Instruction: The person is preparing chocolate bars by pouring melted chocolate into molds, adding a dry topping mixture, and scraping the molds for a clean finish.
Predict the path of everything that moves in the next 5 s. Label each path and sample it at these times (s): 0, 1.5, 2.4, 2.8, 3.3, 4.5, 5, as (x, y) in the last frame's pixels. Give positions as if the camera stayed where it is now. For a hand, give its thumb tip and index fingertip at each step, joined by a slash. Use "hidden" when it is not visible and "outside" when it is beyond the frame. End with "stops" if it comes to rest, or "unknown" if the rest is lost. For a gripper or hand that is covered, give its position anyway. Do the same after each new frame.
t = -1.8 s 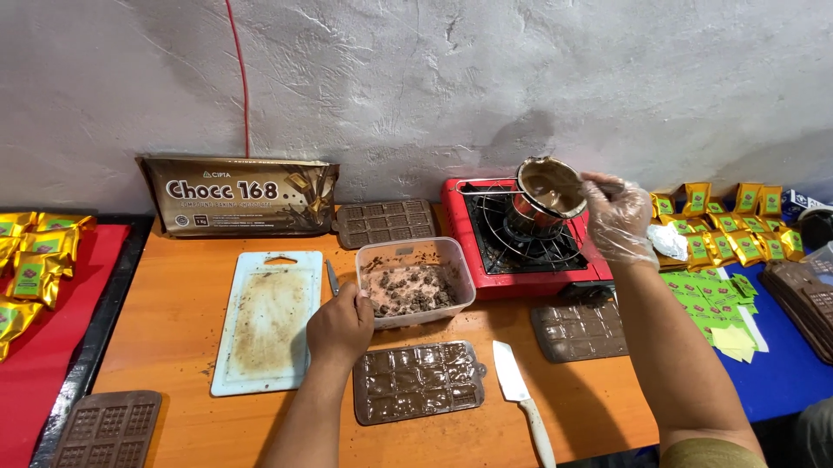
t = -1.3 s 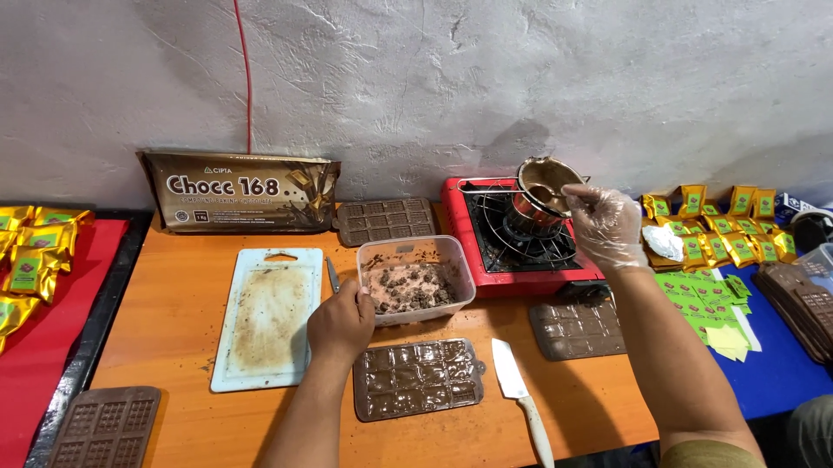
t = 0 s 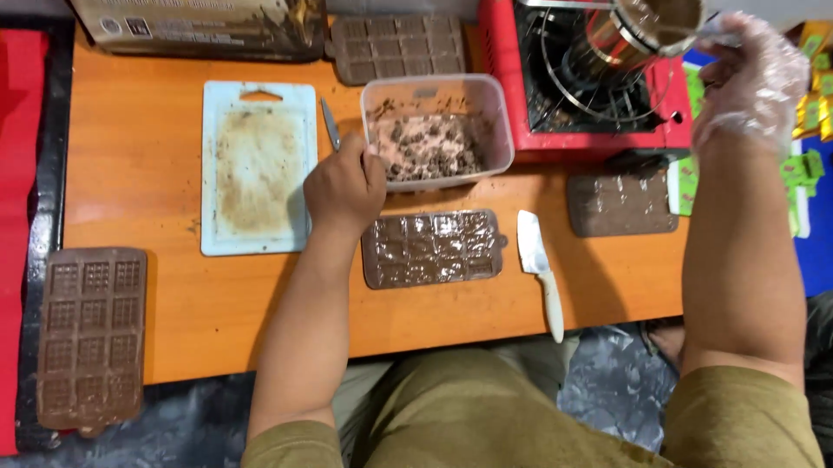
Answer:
chocolate-coated metal spoon: (696, 34) (696, 36) (530, 239) (528, 252) (527, 252) (546, 250) (543, 255)
right hand: (736, 22)/(728, 26) (734, 63)/(732, 57) (580, 213)/(558, 224) (573, 238)/(555, 242) (571, 240)/(551, 243) (591, 239)/(571, 242) (584, 243)/(564, 246)

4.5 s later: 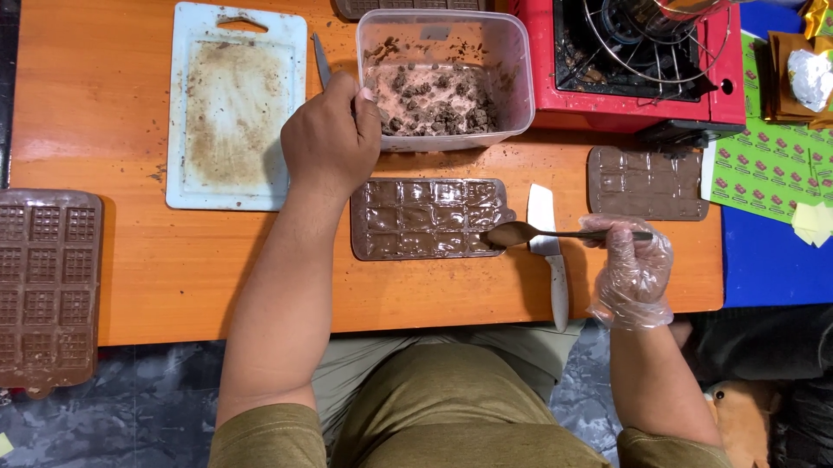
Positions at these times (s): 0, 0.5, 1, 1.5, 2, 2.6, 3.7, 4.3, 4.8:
chocolate-coated metal spoon: (562, 234) (559, 239) (560, 238) (543, 239) (545, 238) (546, 238) (550, 236) (566, 232) (571, 231)
right hand: (617, 225)/(592, 227) (609, 229)/(584, 231) (615, 226)/(589, 228) (594, 227)/(568, 231) (594, 228)/(571, 230) (595, 228)/(571, 230) (599, 227)/(578, 227) (619, 222)/(596, 222) (627, 222)/(602, 222)

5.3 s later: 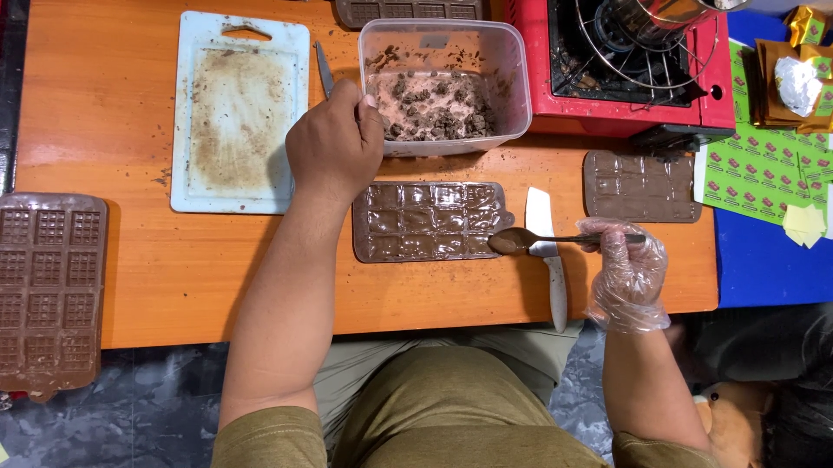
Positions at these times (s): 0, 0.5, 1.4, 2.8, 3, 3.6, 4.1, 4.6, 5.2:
chocolate-coated metal spoon: (561, 239) (560, 240) (539, 243) (686, 161) (827, 26) outside outside outside outside
right hand: (610, 227)/(588, 229) (608, 229)/(586, 231) (586, 230)/(566, 232) (769, 159)/(741, 154) outside outside outside outside outside

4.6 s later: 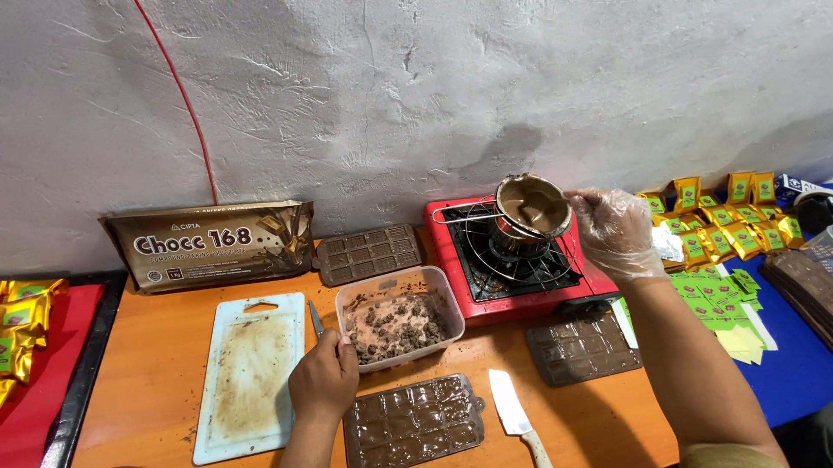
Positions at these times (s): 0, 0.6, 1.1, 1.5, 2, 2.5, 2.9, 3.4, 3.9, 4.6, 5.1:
chocolate-coated metal spoon: (554, 204) (546, 205) (546, 199) (557, 206) (552, 197) (548, 203) (548, 198) (547, 203) (539, 195) (539, 187) (549, 201)
right hand: (576, 198)/(569, 197) (560, 198)/(553, 199) (558, 180)/(548, 186) (568, 189)/(561, 196) (568, 168)/(561, 178) (563, 185)/(556, 185) (554, 173)/(547, 179) (561, 175)/(560, 183) (552, 152)/(534, 158) (565, 154)/(557, 153) (563, 160)/(561, 165)

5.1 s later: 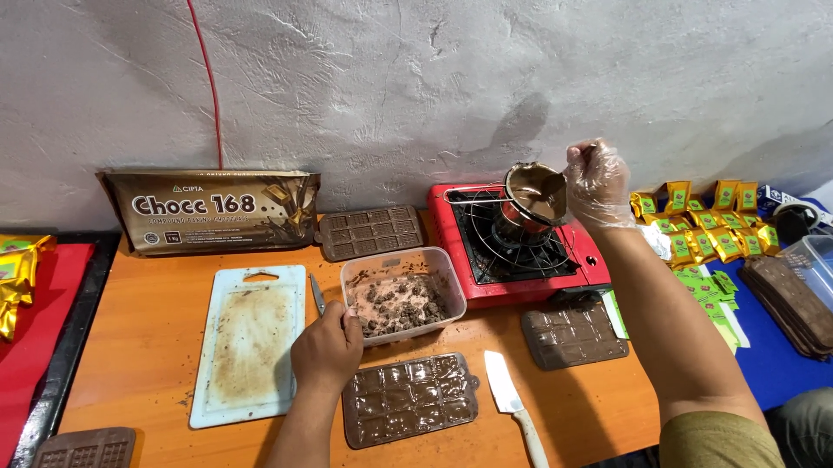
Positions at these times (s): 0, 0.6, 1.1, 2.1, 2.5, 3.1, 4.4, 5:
chocolate-coated metal spoon: (557, 190) (548, 168) (548, 176) (552, 176) (557, 187) (556, 184) (553, 188) (552, 180)
right hand: (574, 151)/(572, 155) (568, 137)/(553, 138) (564, 147)/(560, 145) (579, 148)/(576, 140) (577, 161)/(567, 158) (581, 163)/(573, 144) (565, 151)/(561, 151) (587, 144)/(575, 135)

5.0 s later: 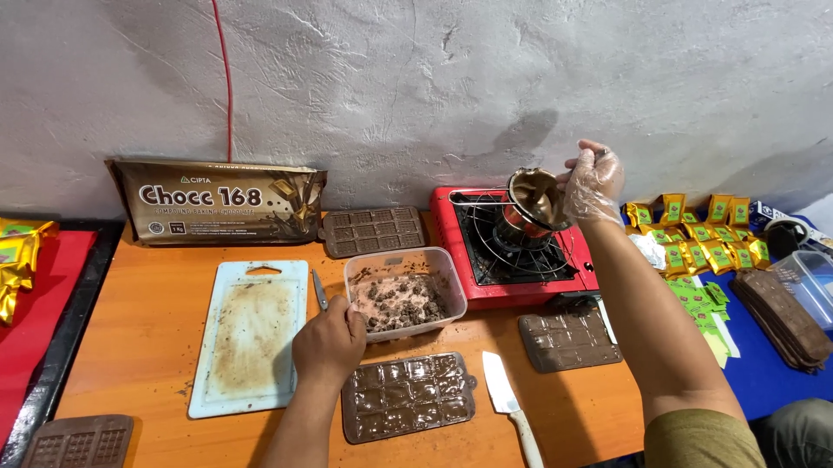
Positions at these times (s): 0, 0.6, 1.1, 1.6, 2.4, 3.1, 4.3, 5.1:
chocolate-coated metal spoon: (554, 186) (553, 199) (559, 183) (557, 198) (550, 207) (553, 207) (539, 238) (441, 302)
right hand: (589, 152)/(578, 143) (568, 166)/(558, 161) (596, 154)/(587, 146) (571, 166)/(562, 164) (562, 199)/(556, 195) (579, 202)/(571, 199) (584, 240)/(585, 235) (441, 333)/(440, 314)

